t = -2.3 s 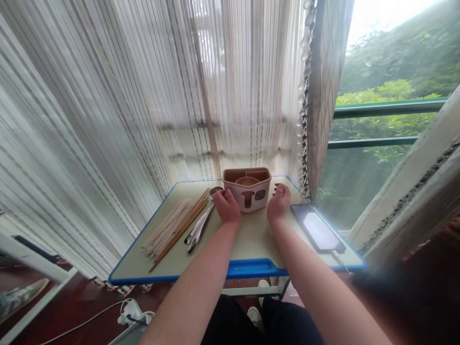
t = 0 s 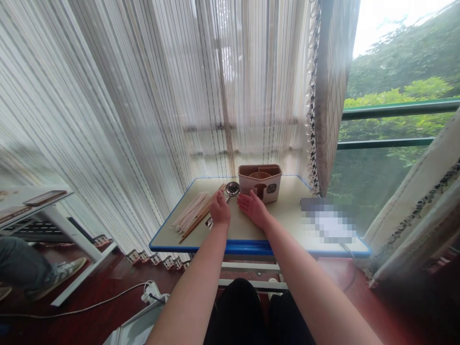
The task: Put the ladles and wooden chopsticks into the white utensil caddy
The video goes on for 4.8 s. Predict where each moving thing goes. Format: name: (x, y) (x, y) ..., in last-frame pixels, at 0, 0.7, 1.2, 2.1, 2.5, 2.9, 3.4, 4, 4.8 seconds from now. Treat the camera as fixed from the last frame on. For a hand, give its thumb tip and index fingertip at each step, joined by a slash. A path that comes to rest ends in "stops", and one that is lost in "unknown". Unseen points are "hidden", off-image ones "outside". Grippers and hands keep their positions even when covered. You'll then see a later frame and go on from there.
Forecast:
left hand: (218, 192)/(222, 190) (220, 215)/(220, 205) (220, 218)/(220, 206) (215, 219)/(218, 209) (215, 218)/(218, 211) (216, 217)/(219, 213) (216, 215)/(219, 212) (213, 216)/(218, 214) (213, 210)/(218, 204)
right hand: (250, 190)/(238, 195) (244, 190)/(233, 194) (246, 190)/(234, 194) (248, 188)/(236, 194) (249, 188)/(236, 194) (250, 188)/(236, 194) (250, 188)/(236, 193) (252, 188)/(238, 194) (252, 191)/(247, 191)

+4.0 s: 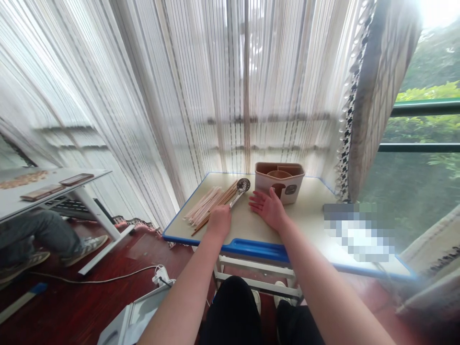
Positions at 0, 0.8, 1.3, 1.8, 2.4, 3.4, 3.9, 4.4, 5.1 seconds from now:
perforated steel ladle: (236, 196) (242, 186) (236, 194) (237, 197) (236, 195) (250, 190) (256, 197) (262, 195) (257, 194)
left hand: (226, 212)/(231, 210) (228, 207)/(233, 200) (226, 211)/(230, 210) (231, 211)/(226, 214) (225, 207)/(222, 210) (228, 206)/(228, 213) (233, 211)/(231, 215) (238, 215)/(239, 214) (238, 213)/(238, 214)
right hand: (271, 187)/(254, 192) (271, 190)/(265, 189) (269, 191)/(262, 193) (269, 190)/(260, 195) (268, 190)/(258, 197) (279, 189)/(279, 183) (281, 187)/(275, 188) (288, 186)/(283, 189) (281, 180)/(277, 181)

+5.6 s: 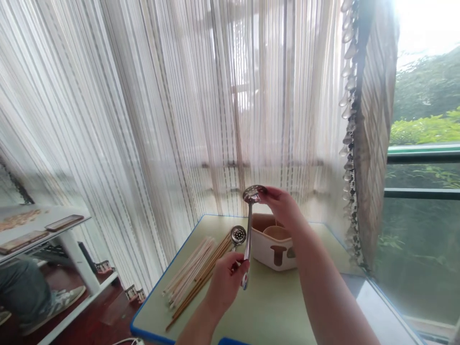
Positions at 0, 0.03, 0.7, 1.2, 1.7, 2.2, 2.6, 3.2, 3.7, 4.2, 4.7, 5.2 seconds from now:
perforated steel ladle: (249, 225) (253, 228) (308, 196) (315, 195) (299, 198) (309, 205) (316, 213) (315, 217) (316, 217) (318, 220) (313, 218) (312, 217)
left hand: (248, 263)/(248, 265) (250, 261)/(249, 264) (284, 223)/(284, 222) (294, 218)/(294, 219) (286, 220)/(287, 222) (293, 224)/(294, 226) (306, 230)/(303, 233) (305, 229)/(310, 229) (305, 229)/(311, 228) (306, 231)/(312, 229) (301, 229)/(302, 232) (297, 230)/(303, 237)
right hand: (260, 193)/(256, 192) (263, 192)/(259, 191) (348, 179)/(354, 169) (358, 180)/(360, 170) (329, 181)/(324, 174) (335, 185)/(332, 180) (332, 192)/(330, 189) (324, 201)/(326, 195) (319, 201)/(322, 207) (324, 210)/(318, 201) (314, 205)/(310, 193) (310, 198)/(311, 194)

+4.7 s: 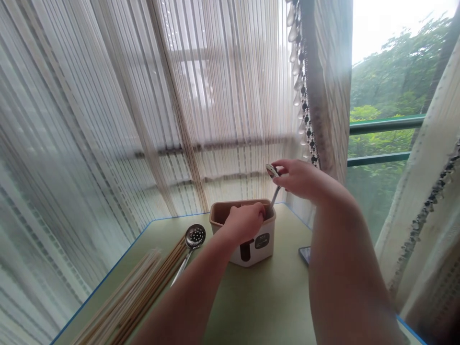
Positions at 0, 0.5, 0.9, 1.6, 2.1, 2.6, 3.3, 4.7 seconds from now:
perforated steel ladle: (275, 196) (273, 195) (274, 196) (274, 193) (273, 192) (276, 196) (278, 193) (285, 201)
right hand: (274, 180)/(269, 169) (270, 174)/(270, 170) (273, 178)/(275, 178) (278, 177)/(274, 170) (282, 168)/(277, 165) (286, 175)/(284, 172) (291, 167)/(285, 157) (310, 167)/(295, 150)

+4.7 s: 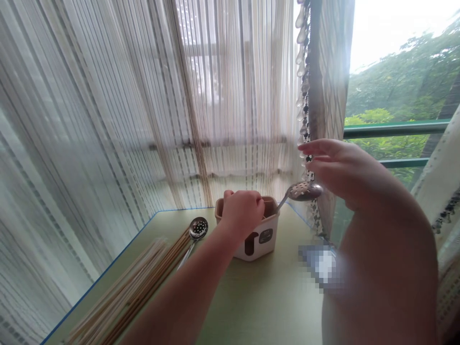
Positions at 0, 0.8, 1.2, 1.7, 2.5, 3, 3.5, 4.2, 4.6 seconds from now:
perforated steel ladle: (190, 249) (190, 249) (190, 249) (190, 249) (196, 244) (188, 231) (190, 220) (220, 233) (220, 234)
left hand: (261, 200)/(259, 208) (166, 230)/(167, 224) (182, 242)/(182, 244) (191, 254)/(187, 251) (195, 250)/(193, 253) (189, 235)/(189, 239) (188, 233)/(189, 234) (211, 245)/(212, 247) (212, 245)/(216, 239)
right hand: (310, 166)/(297, 149) (216, 225)/(212, 206) (208, 257)/(204, 247) (207, 253)/(205, 257) (210, 250)/(209, 253) (208, 253)/(207, 255) (218, 245)/(212, 252) (253, 239)/(260, 218) (247, 243)/(258, 222)

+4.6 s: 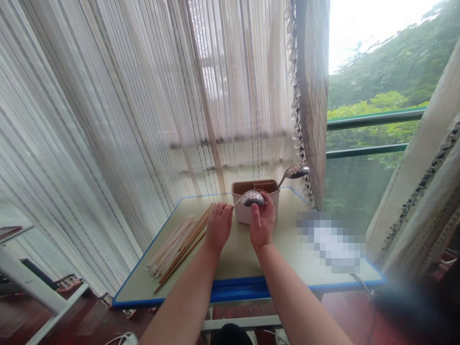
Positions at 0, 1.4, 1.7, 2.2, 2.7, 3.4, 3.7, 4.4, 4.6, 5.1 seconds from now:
perforated steel ladle: (237, 202) (219, 187) (220, 180) (243, 178) (284, 149) (291, 148) (291, 156) (295, 164) (295, 164) (295, 169)
left hand: (232, 211)/(234, 208) (230, 208)/(229, 207) (226, 206)/(226, 205) (234, 207)/(232, 204) (257, 178)/(257, 176) (280, 177)/(276, 177) (281, 185)/(279, 184) (281, 189)/(281, 191) stops
right hand: (255, 205)/(263, 194) (238, 185)/(236, 176) (231, 178)/(231, 172) (248, 171)/(247, 164) (293, 133)/(291, 130) (301, 127)/(298, 128) (299, 143)/(300, 141) (294, 162)/(298, 159) (296, 164)/(301, 159) (298, 167)/(302, 161)

